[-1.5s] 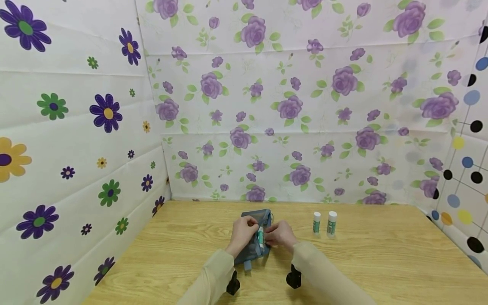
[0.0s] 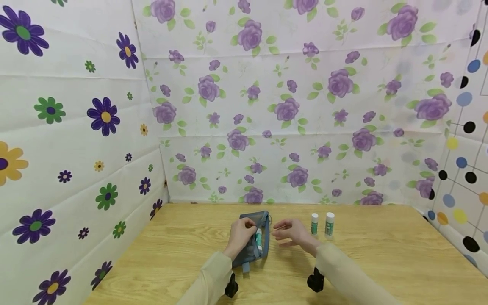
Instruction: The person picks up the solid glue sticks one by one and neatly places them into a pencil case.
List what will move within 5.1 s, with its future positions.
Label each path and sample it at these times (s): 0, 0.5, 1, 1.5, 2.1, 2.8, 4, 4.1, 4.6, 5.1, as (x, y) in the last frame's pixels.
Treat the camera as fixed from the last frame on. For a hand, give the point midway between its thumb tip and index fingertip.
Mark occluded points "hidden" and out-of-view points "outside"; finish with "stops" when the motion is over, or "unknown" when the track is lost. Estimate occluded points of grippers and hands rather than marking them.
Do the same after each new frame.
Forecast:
right hand: (270, 227) (280, 224) (288, 223) (298, 220) (313, 212) (325, 205) (326, 209) stops

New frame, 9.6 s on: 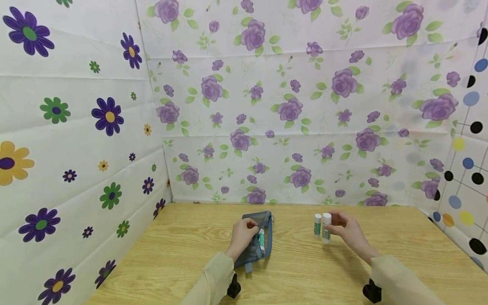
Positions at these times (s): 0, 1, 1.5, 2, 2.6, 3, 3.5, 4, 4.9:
large green and white glue stick: (326, 226) (314, 221) (305, 219) (300, 218) (295, 218) (291, 219) (286, 222) (283, 224) (276, 233)
right hand: (320, 218) (308, 212) (300, 210) (295, 209) (290, 209) (286, 210) (281, 212) (279, 213) (273, 220)

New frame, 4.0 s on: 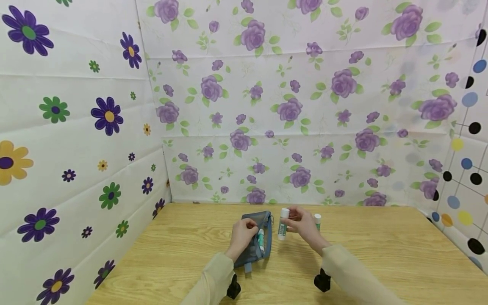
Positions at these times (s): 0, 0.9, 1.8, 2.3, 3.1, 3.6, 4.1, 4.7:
large green and white glue stick: (283, 224) (275, 233) (271, 237) (268, 239) (263, 242) (259, 240) stops
right hand: (279, 213) (272, 220) (265, 227) (264, 230) (263, 235) (259, 238) (262, 233) (271, 225)

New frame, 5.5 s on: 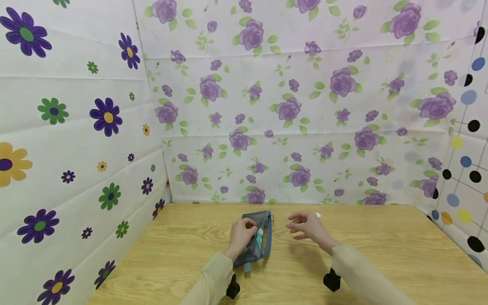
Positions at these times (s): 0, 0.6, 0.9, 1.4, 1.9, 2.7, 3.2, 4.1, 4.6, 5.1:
right hand: (284, 220) (294, 215) (299, 213) (308, 210) (313, 207) (316, 208) (315, 208) (314, 212) stops

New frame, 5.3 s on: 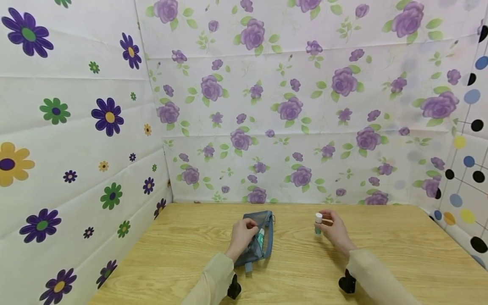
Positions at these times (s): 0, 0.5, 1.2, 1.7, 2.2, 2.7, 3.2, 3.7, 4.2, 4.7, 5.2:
small green and white glue stick: (318, 224) (318, 223) (318, 223) (316, 222) (314, 221) (311, 220) (309, 219) (306, 219) (299, 219) (296, 221) (293, 222)
right hand: (313, 215) (313, 217) (312, 216) (311, 215) (309, 213) (306, 212) (304, 211) (300, 211) (295, 210) (292, 211) (289, 213)

